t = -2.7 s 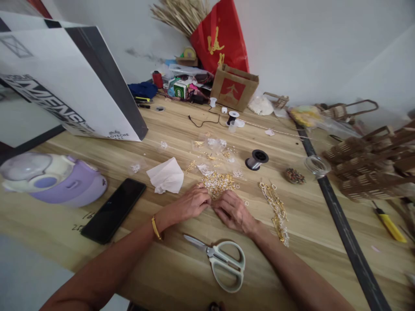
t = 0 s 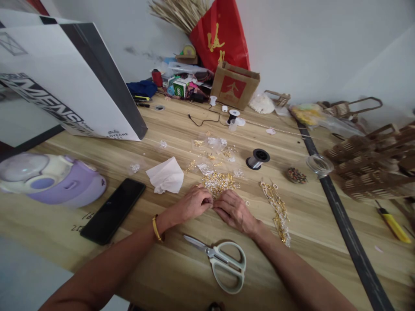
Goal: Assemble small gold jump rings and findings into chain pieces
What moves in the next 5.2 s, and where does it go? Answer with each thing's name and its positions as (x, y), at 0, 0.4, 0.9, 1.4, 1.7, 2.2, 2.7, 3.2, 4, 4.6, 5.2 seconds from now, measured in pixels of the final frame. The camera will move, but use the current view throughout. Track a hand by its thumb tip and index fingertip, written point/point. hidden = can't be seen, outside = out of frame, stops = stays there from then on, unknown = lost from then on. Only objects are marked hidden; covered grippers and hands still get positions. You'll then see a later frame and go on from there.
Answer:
small gold chain piece: (213, 205) (215, 205) (216, 204) (215, 204) (214, 204) (215, 205) (215, 204) (215, 204) (217, 202) (226, 192) (233, 188)
left hand: (211, 204)/(210, 208) (212, 205)/(213, 208) (214, 204)/(214, 206) (211, 204)/(213, 207) (211, 204)/(212, 208) (211, 204)/(212, 208) (209, 203)/(211, 208) (210, 204)/(210, 209) (212, 200)/(213, 205) (217, 192)/(219, 195) (218, 195)/(218, 198)
right hand: (215, 211)/(212, 209) (215, 210)/(214, 208) (217, 208)/(216, 208) (217, 208)/(215, 208) (217, 208)/(214, 209) (214, 210)/(215, 206) (216, 210)/(216, 211) (215, 211)/(215, 204) (220, 204)/(217, 205) (232, 192)/(228, 195) (235, 188)/(233, 189)

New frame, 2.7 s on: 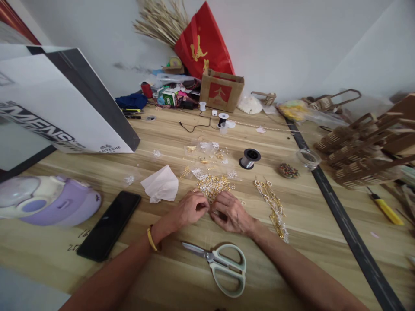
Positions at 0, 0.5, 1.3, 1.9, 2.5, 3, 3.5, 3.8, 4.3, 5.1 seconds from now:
small gold chain piece: (210, 208) (210, 208) (212, 205) (220, 195) (226, 190) (227, 189) (226, 189) (227, 188) (227, 189) (225, 191)
left hand: (205, 208)/(207, 212) (206, 208)/(206, 213) (207, 205)/(209, 209) (211, 195)/(214, 199) (213, 198)/(214, 202) (216, 197)/(216, 200) (215, 197)/(215, 200) (214, 195)/(215, 198) (215, 196)/(215, 200) (213, 190)/(213, 191)
right hand: (212, 213)/(212, 215) (210, 215)/(210, 208) (215, 207)/(212, 208) (225, 195)/(222, 198) (228, 190)/(226, 191) stops

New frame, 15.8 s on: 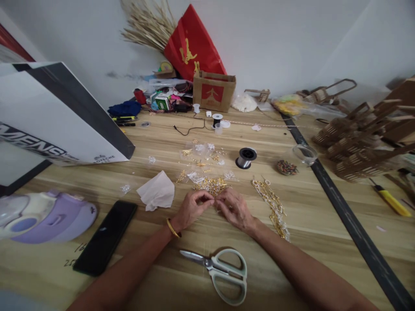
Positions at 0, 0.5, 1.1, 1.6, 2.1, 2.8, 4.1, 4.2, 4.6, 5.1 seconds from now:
small gold chain piece: (215, 202) (215, 203) (213, 201) (213, 200) (214, 202) (213, 201) (222, 197) (222, 197) (222, 196) (228, 193)
left hand: (213, 201)/(214, 203) (214, 202)/(214, 204) (211, 201)/(215, 202) (210, 198)/(213, 201) (210, 200)/(213, 202) (211, 201)/(214, 203) (226, 223)/(224, 223) (222, 214)/(221, 216) (210, 201)/(212, 203) (217, 204)/(219, 207)
right hand: (218, 202)/(216, 203) (218, 203)/(214, 202) (217, 202)/(215, 202) (215, 204)/(215, 200) (219, 204)/(217, 205) (216, 206)/(214, 203) (223, 196)/(221, 198) (223, 195)/(221, 197) (224, 194)/(222, 196) (229, 188)/(228, 191)

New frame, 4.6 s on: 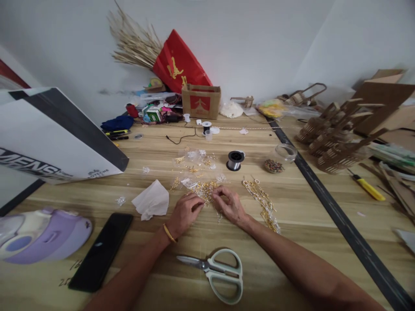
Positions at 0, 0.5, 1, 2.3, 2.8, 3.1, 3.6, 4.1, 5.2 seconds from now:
small gold chain piece: (213, 198) (218, 195) (221, 193) (219, 218) (213, 216) (214, 215) (216, 215) (212, 211) (211, 205)
left hand: (203, 204)/(205, 206) (210, 206)/(212, 209) (218, 207)/(218, 210) (219, 220)/(218, 221) (209, 210)/(211, 214) (209, 212)/(211, 215) (213, 216)/(215, 218) (211, 209)/(211, 217) (209, 205)/(210, 210)
right hand: (215, 196)/(214, 198) (219, 190)/(219, 193) (221, 189)/(221, 192) (224, 218)/(220, 220) (218, 214)/(216, 217) (218, 214)/(217, 218) (221, 213)/(218, 216) (215, 212)/(214, 216) (214, 207)/(210, 209)

